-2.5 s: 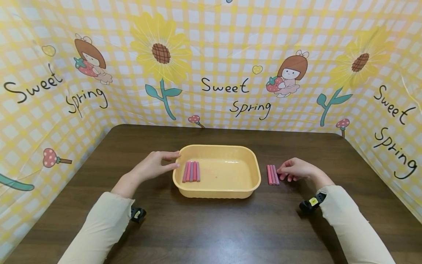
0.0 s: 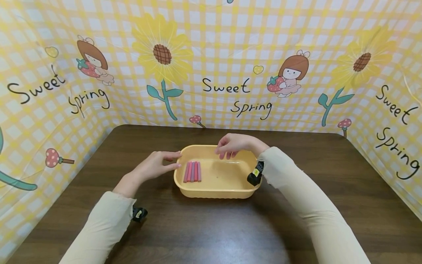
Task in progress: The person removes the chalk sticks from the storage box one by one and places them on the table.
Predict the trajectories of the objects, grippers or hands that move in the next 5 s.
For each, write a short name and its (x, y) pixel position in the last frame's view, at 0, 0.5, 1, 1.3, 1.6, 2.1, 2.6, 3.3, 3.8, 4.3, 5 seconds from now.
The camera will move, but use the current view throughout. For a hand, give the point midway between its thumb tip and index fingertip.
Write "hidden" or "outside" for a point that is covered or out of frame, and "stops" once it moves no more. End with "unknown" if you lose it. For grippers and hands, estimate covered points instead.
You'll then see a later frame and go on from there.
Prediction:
light purple chalk stick: (199, 172) (199, 172) (199, 172) (199, 172) (199, 172) (199, 172) (201, 171) (207, 163) (216, 158) (226, 156) (239, 157)
right hand: (210, 153) (202, 159) (197, 165) (195, 168) (194, 169) (195, 170) (196, 169) (201, 161) (210, 156) (219, 155) (231, 155)

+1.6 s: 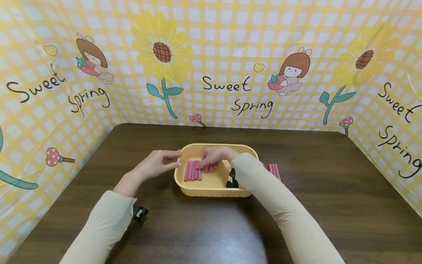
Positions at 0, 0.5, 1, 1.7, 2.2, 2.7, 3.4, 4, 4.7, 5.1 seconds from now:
light purple chalk stick: (200, 171) (200, 171) (201, 170) (208, 161) (217, 157) (227, 155) (240, 156) (254, 157) (265, 159) (273, 163)
right hand: (195, 168) (195, 169) (196, 168) (202, 160) (210, 155) (219, 154) (232, 154) (245, 156) (257, 158) (266, 161)

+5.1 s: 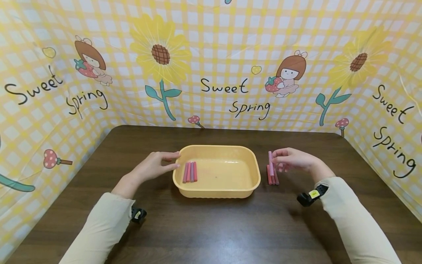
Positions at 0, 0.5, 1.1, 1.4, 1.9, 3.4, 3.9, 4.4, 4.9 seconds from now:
light purple chalk stick: (271, 164) (281, 167) (282, 171) (280, 172) stops
right hand: (264, 162) (273, 165) (274, 169) (272, 171) (272, 171) (242, 151) (224, 151) (209, 155) (198, 159)

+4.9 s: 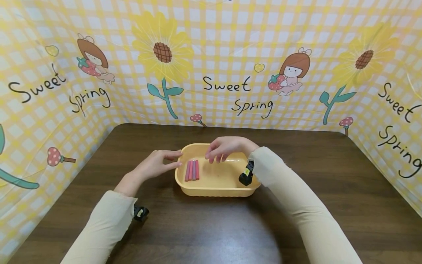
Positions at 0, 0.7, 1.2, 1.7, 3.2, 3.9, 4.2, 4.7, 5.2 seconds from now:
bright pink chalk stick: (197, 170) (197, 170) (197, 170) (197, 170) (206, 160) (221, 157) (227, 157) (237, 155) (250, 156)
right hand: (200, 158) (195, 167) (192, 168) (192, 169) (200, 159) (214, 156) (220, 156) (230, 155) (243, 155)

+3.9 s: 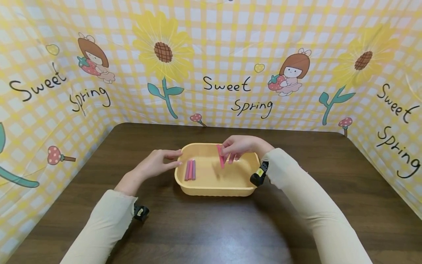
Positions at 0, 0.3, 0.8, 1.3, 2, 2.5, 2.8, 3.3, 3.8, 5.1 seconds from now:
bright pink chalk stick: (221, 156) (227, 156) (237, 155) (250, 156) (272, 159) (284, 164) (287, 167) (286, 172) stops
right hand: (214, 156) (220, 156) (230, 154) (243, 155) (265, 158) (276, 162) (279, 166) (277, 170) (276, 171) (262, 155)

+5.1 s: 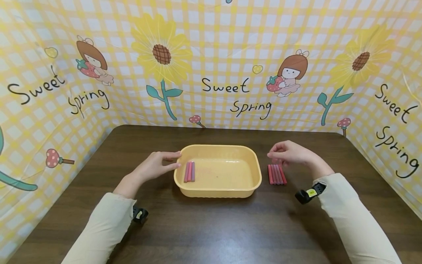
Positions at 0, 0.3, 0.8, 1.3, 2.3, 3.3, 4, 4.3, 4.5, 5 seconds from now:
light purple chalk stick: (193, 172) (193, 172) (193, 172) (193, 172) (193, 172) (194, 171) (200, 166) (205, 160) (209, 157) (218, 156)
right hand: (261, 156) (246, 149) (225, 145) (207, 149) (192, 165) (189, 170) (194, 165) (199, 159) (203, 156) (212, 155)

